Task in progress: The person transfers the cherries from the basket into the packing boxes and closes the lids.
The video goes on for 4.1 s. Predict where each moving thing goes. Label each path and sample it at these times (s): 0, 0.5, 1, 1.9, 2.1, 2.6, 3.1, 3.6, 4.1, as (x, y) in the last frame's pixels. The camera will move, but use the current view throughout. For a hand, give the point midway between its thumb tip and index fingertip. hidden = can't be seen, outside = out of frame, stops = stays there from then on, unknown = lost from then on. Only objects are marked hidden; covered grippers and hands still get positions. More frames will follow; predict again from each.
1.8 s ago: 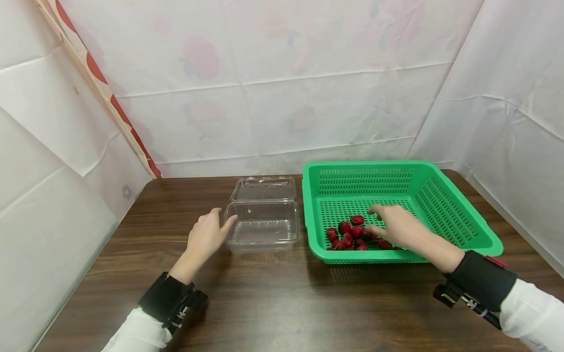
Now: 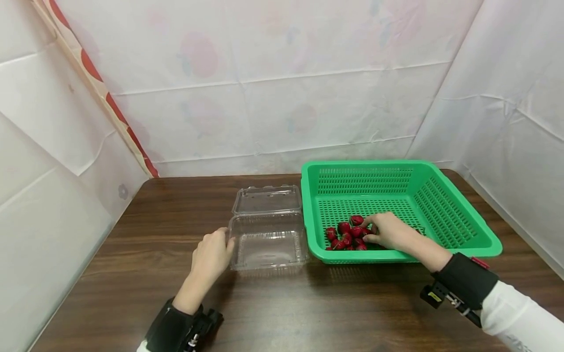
pair of red cherries: (357, 226) (357, 226) (357, 226) (357, 226) (356, 227) (355, 225) (357, 218) (351, 216) (336, 221)
right hand: (355, 234) (357, 234) (357, 228) (348, 223) (349, 224) (356, 220) (362, 216) (363, 218) (349, 229)

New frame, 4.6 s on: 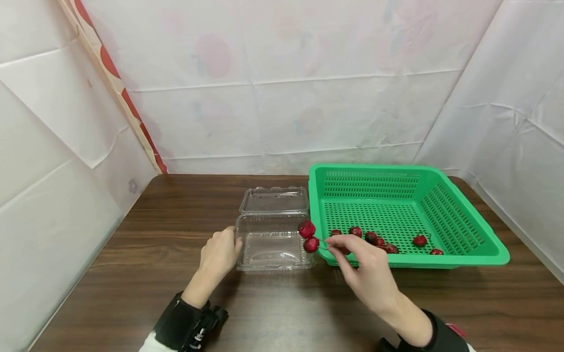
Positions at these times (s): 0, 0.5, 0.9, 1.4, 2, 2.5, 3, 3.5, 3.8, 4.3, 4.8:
pair of red cherries: (308, 237) (275, 251) (266, 251) (263, 257) stops
right hand: (320, 248) (283, 259) (272, 258) (265, 257) (265, 256) (267, 254) (277, 254) (301, 235) (314, 223) (325, 222) (324, 228)

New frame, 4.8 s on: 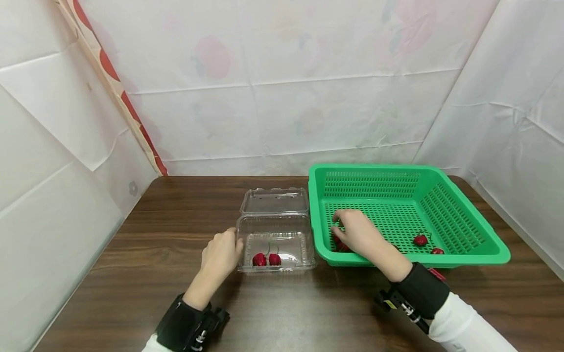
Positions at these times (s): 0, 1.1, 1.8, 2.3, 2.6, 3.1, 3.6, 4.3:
pair of red cherries: (337, 240) (337, 239) (334, 238) (333, 222) (332, 207) (326, 201) (303, 211) (267, 223)
right hand: (325, 228) (327, 236) (328, 232) (329, 220) (331, 210) (327, 210) (304, 223) (263, 235)

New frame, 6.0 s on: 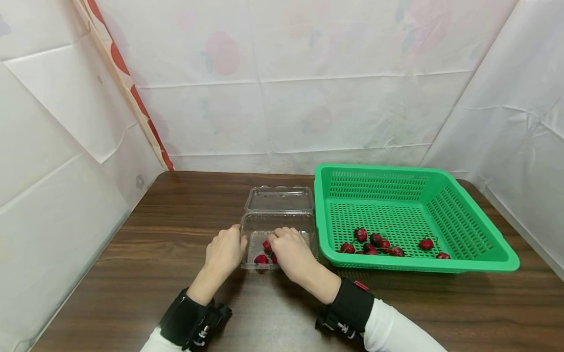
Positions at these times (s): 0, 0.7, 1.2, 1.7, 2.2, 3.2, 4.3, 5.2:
pair of red cherries: (347, 249) (347, 249) (347, 249) (347, 249) (347, 249) (347, 249) (343, 227) (333, 212)
right hand: (265, 245) (267, 245) (285, 235) (319, 225) (339, 230) (345, 244) (350, 227) (346, 224)

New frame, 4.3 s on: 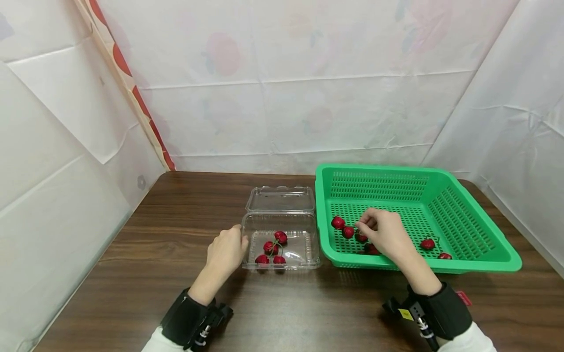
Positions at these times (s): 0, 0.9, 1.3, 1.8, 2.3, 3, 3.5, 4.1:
pair of red cherries: (344, 227) (334, 213) (318, 220) (298, 233) (283, 243) (285, 244) (285, 245) (283, 250)
right hand: (351, 228) (347, 224) (328, 234) (303, 246) (286, 254) stops

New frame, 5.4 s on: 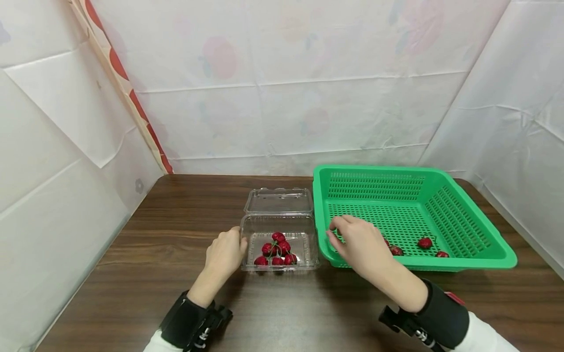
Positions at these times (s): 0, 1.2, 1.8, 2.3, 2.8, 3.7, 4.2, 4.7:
pair of red cherries: (434, 248) (434, 248) (434, 248) (434, 248) (433, 249) (418, 242) (398, 234) (380, 227)
right hand: (323, 235) (396, 229) (416, 230) (419, 237) (424, 238) (416, 229) (398, 224) (377, 217)

